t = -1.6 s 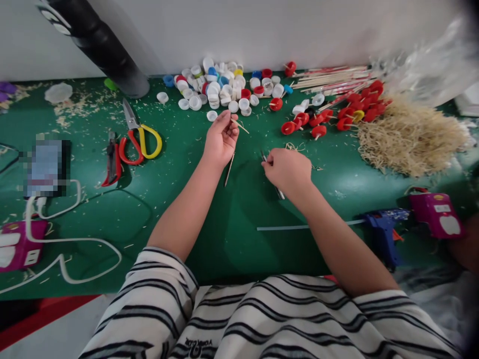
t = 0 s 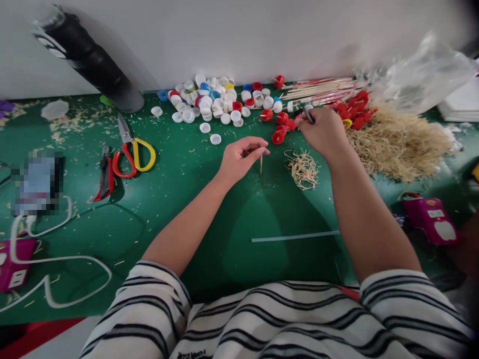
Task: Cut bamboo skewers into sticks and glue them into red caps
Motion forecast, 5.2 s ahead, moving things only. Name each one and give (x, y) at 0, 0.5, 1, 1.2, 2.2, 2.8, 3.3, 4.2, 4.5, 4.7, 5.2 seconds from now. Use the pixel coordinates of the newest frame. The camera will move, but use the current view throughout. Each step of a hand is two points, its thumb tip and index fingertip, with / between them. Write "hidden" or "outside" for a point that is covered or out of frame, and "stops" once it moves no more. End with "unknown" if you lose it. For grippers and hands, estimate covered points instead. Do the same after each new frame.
black craft knife: (310, 118) (286, 176) (276, 180) (278, 176) (278, 172) (277, 179) (279, 177) (274, 175) (276, 176) (274, 181) (274, 175)
right hand: (298, 125)/(300, 130) (284, 181)/(279, 175) (275, 182)/(265, 175) (278, 176)/(267, 168) (279, 170)/(275, 174) (279, 180)/(274, 180) (279, 177)/(272, 175) (275, 173)/(271, 176) (275, 177)/(272, 179) (275, 181)/(271, 182) (275, 173)/(272, 176)

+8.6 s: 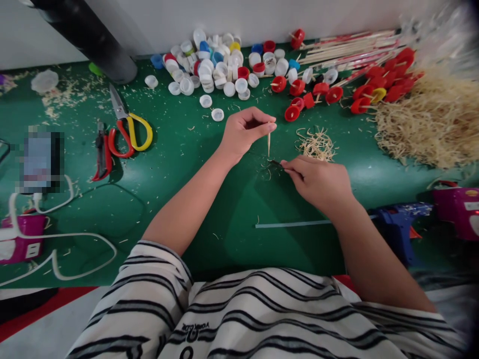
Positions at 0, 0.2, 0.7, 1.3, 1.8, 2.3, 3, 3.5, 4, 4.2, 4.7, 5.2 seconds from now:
black craft knife: (284, 167) (284, 165) (282, 160) (291, 164) (282, 156) (281, 157) (281, 159) (283, 149) (283, 147) (281, 150) (283, 152) (281, 156)
left hand: (278, 127)/(271, 125) (280, 128)/(272, 125) (284, 132)/(274, 131) (277, 121)/(269, 121) (284, 136)/(278, 131) (285, 136)/(279, 132) (282, 133)/(281, 128) (280, 132)/(281, 127) (280, 132)/(280, 131) (278, 130)/(280, 130) (280, 132)/(276, 133) (282, 135)/(280, 135)
right hand: (288, 167)/(281, 168) (287, 163)/(280, 164) (285, 158)/(280, 161) (292, 163)/(284, 162) (281, 153)/(279, 161) (283, 156)/(279, 160) (282, 157)/(278, 162) (286, 151)/(280, 155) (284, 147)/(279, 152) (282, 150)/(278, 156) (283, 150)/(280, 156) (284, 155)/(281, 161)

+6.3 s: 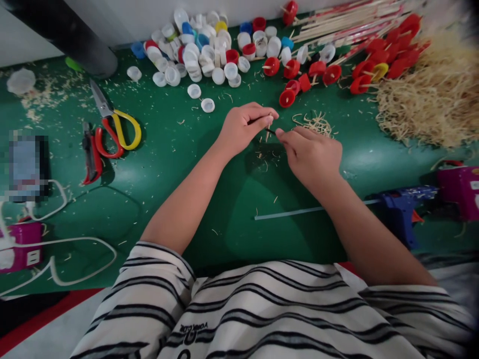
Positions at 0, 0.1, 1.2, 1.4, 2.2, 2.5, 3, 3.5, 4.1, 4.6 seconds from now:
black craft knife: (280, 136) (280, 142) (279, 144) (280, 139) (280, 146) (280, 137) (280, 144) (279, 140) (279, 144) (279, 144)

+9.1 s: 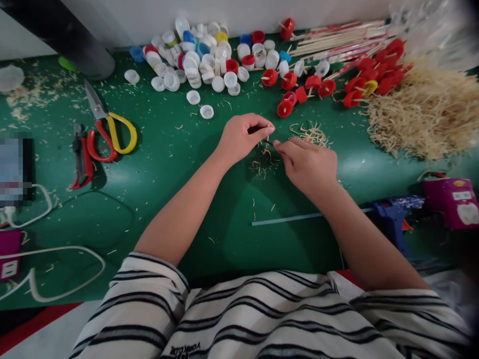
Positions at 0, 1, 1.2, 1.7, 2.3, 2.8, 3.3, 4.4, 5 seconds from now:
left hand: (272, 128)/(272, 132) (271, 128)/(277, 135) (270, 128)/(276, 134) (272, 128)/(275, 134) (272, 127)/(273, 133) (274, 128)/(268, 134) (275, 129)/(261, 136) (278, 129)/(260, 135) (275, 128)/(267, 135)

